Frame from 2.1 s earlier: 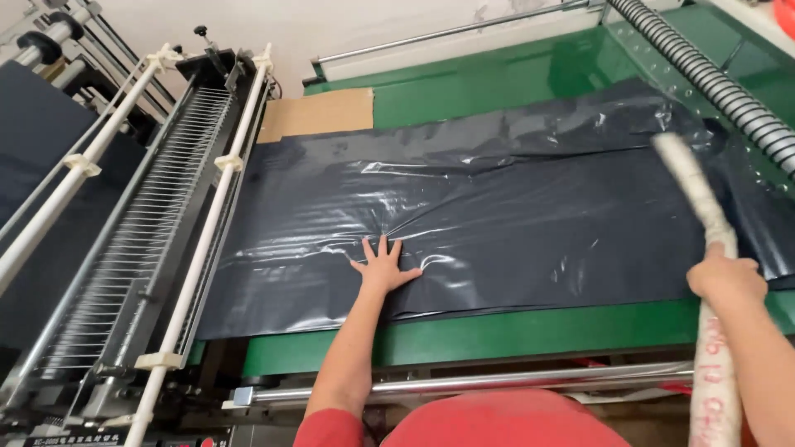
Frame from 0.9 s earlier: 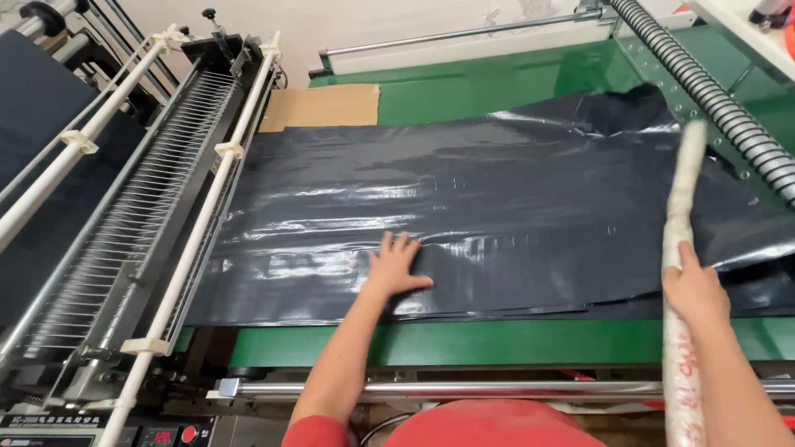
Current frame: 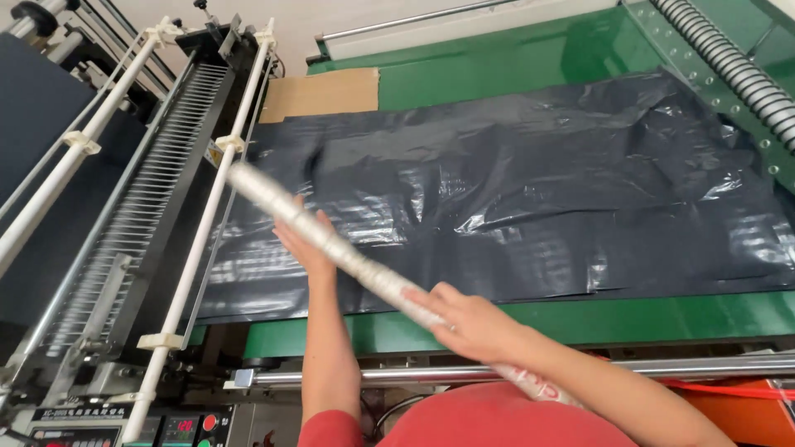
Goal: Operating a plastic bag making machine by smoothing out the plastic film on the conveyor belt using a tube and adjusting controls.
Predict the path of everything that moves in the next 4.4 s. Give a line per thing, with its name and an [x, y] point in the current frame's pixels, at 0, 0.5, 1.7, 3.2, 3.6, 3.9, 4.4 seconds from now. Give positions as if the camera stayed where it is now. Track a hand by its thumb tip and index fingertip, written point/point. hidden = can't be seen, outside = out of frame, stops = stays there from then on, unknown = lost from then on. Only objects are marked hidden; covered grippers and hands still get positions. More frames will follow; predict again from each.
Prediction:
white wrapped tube with red writing: [391, 286] [584, 265] [376, 294] [481, 234] [379, 276] [480, 247] [567, 241]
dark plastic bag sheets: [491, 199] [485, 207] [494, 204] [419, 207] [490, 132] stops
left hand: [321, 214]/[300, 196] [372, 234]/[351, 213] [288, 226]/[272, 214] [312, 228]/[299, 212] [308, 225]/[292, 208] [330, 222]/[318, 204] [351, 224]/[343, 207]
right hand: [440, 324]/[410, 289] [569, 248]/[564, 220] [434, 334]/[400, 299] [512, 282]/[497, 239] [441, 322]/[415, 294] [510, 295]/[493, 262] [578, 297]/[574, 257]

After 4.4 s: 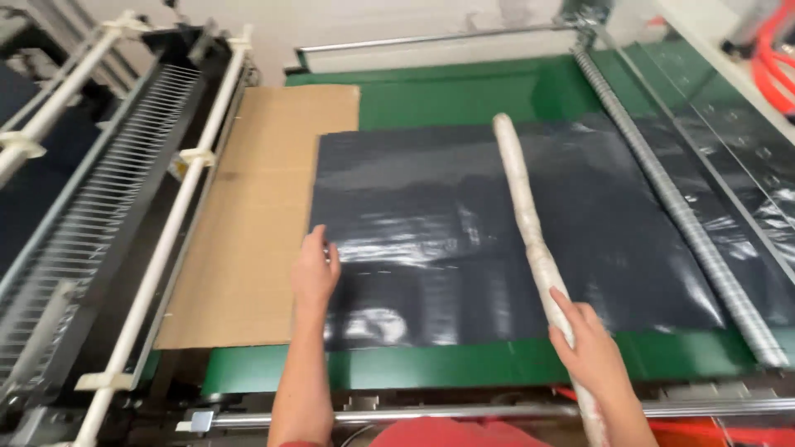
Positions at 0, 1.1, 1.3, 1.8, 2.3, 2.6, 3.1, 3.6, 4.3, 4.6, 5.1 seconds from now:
white wrapped tube with red writing: [547, 276] [334, 317] [330, 317] [615, 316] [613, 294] [564, 248] [382, 296] [325, 319] [571, 270] [637, 296] [616, 286]
dark plastic bag sheets: hidden hidden [241, 232] [398, 232] [439, 236] [428, 245] [431, 243] [431, 243] [448, 239] stops
left hand: [331, 246]/[323, 228] [262, 250]/[249, 241] [262, 248]/[242, 240] [358, 264]/[343, 241] [395, 289]/[382, 261] [374, 267]/[366, 243] [283, 260]/[277, 234] [239, 269]/[235, 242] [321, 252]/[309, 237] [354, 273]/[339, 253] [438, 317]/[445, 312]
right hand: [556, 331]/[553, 291] [382, 348]/[352, 321] [379, 348]/[349, 320] [606, 301]/[609, 282] [624, 311]/[620, 276] [577, 293]/[585, 252] [417, 328]/[395, 290] [372, 350]/[342, 322] [580, 309]/[578, 274] [640, 321]/[645, 288] [618, 307]/[619, 274]

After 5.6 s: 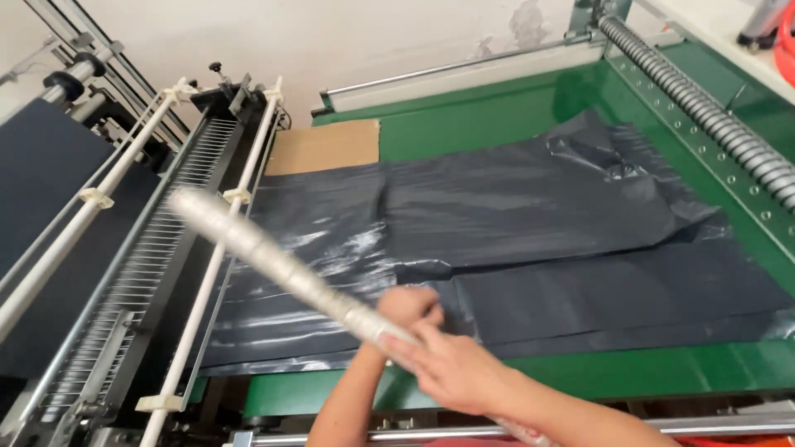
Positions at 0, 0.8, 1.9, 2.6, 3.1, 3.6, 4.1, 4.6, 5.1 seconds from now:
white wrapped tube with red writing: [354, 317] [692, 299] [425, 302] [458, 279] [481, 262] [469, 305] [715, 331] [622, 278] [394, 349]
dark plastic bag sheets: [478, 248] [457, 253] [457, 251] [388, 245] [421, 249] [477, 246] [451, 255] [460, 260] [502, 266]
left hand: [434, 311]/[426, 315] [402, 297]/[379, 271] [336, 263]/[317, 252] [407, 322]/[391, 289] [334, 268]/[321, 251] [342, 273]/[322, 260] [388, 297]/[368, 274] [360, 280]/[341, 262] [299, 285]/[290, 272]
right hand: [423, 367]/[391, 331] [687, 281]/[692, 257] [481, 351]/[462, 325] unknown

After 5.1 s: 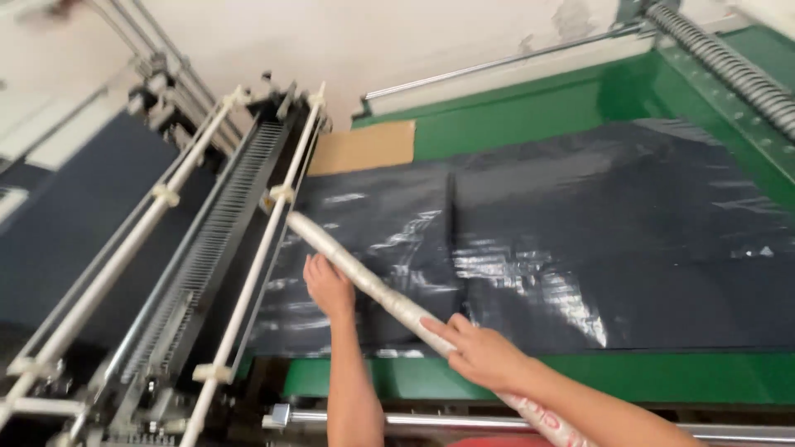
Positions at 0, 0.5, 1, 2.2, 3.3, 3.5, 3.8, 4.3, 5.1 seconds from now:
white wrapped tube with red writing: [416, 323] [727, 318] [710, 302] [769, 293] [444, 301] [452, 314] [685, 291] [697, 269] [453, 322]
dark plastic bag sheets: [522, 248] [506, 249] [514, 245] [491, 240] [486, 249] [484, 245] [486, 244] [472, 244] [487, 248]
left hand: [333, 265]/[326, 254] [429, 281]/[411, 256] [466, 296]/[454, 270] [444, 288]/[427, 261] [355, 260]/[349, 248] [356, 263]/[340, 252] [397, 274]/[382, 258] [405, 284]/[388, 266] [350, 261]/[342, 249]
right hand: [455, 350]/[429, 317] [714, 292]/[721, 270] [696, 291]/[698, 261] [764, 325]/[777, 288] [490, 344]/[468, 305] [488, 344]/[466, 310] [678, 299]/[685, 271] [695, 289]/[702, 259] [477, 343]/[453, 312]

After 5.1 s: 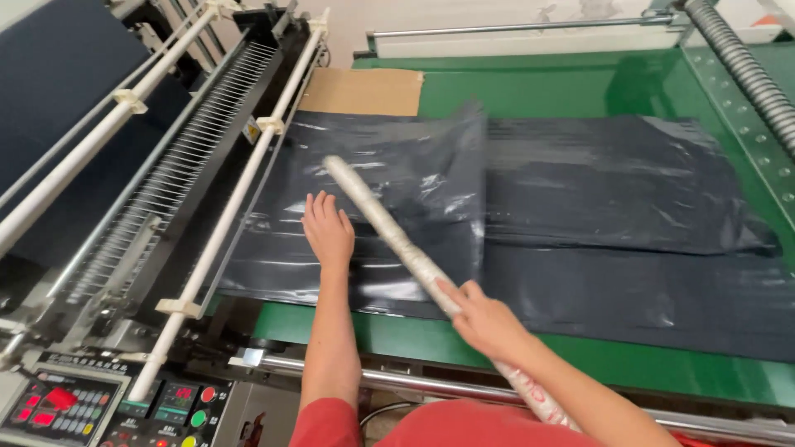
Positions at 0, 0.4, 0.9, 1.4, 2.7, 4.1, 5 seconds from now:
white wrapped tube with red writing: [441, 292] [698, 293] [672, 304] [418, 285] [591, 249] [477, 242] [463, 220]
dark plastic bag sheets: [497, 223] [478, 218] [489, 219] [490, 218] [484, 210] [738, 213] [738, 213]
left hand: [338, 213]/[331, 199] [403, 242]/[391, 217] [412, 255]/[401, 230] [325, 215]/[317, 202] [411, 241]/[399, 216] [396, 280]/[397, 284] unknown
right hand: [463, 316]/[443, 282] [699, 319]/[707, 288] [668, 304]/[673, 276] [454, 323]/[430, 288] [593, 279]/[595, 243] [488, 286]/[482, 249] [511, 312]/[490, 270]

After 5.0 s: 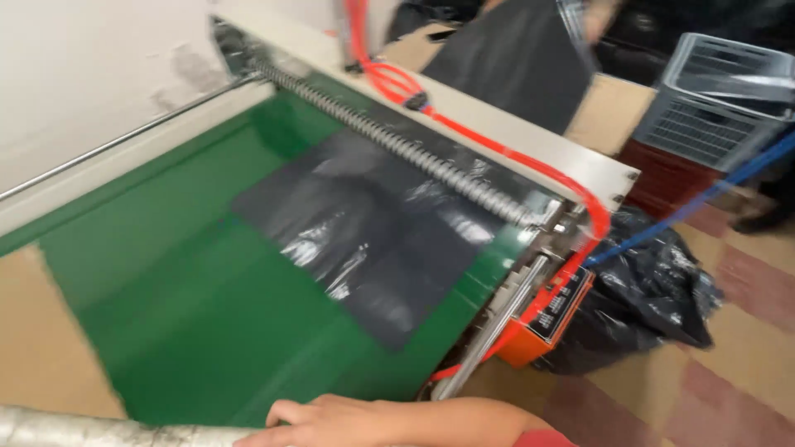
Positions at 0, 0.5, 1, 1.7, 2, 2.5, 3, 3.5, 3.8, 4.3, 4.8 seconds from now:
white wrapped tube with red writing: [161, 437] outside [349, 303] [400, 271] [376, 276] outside outside [347, 332] [419, 277] [334, 302] outside
dark plastic bag sheets: hidden outside [173, 361] [194, 382] [160, 409] [148, 405] [148, 405] [175, 387] [200, 375] [199, 373] [228, 342]
right hand: outside/[241, 443] outside [364, 320]/[349, 292] [400, 281]/[392, 254] [380, 293]/[371, 262] outside outside [355, 350]/[339, 324] [430, 300]/[423, 269] [358, 329]/[339, 294] outside

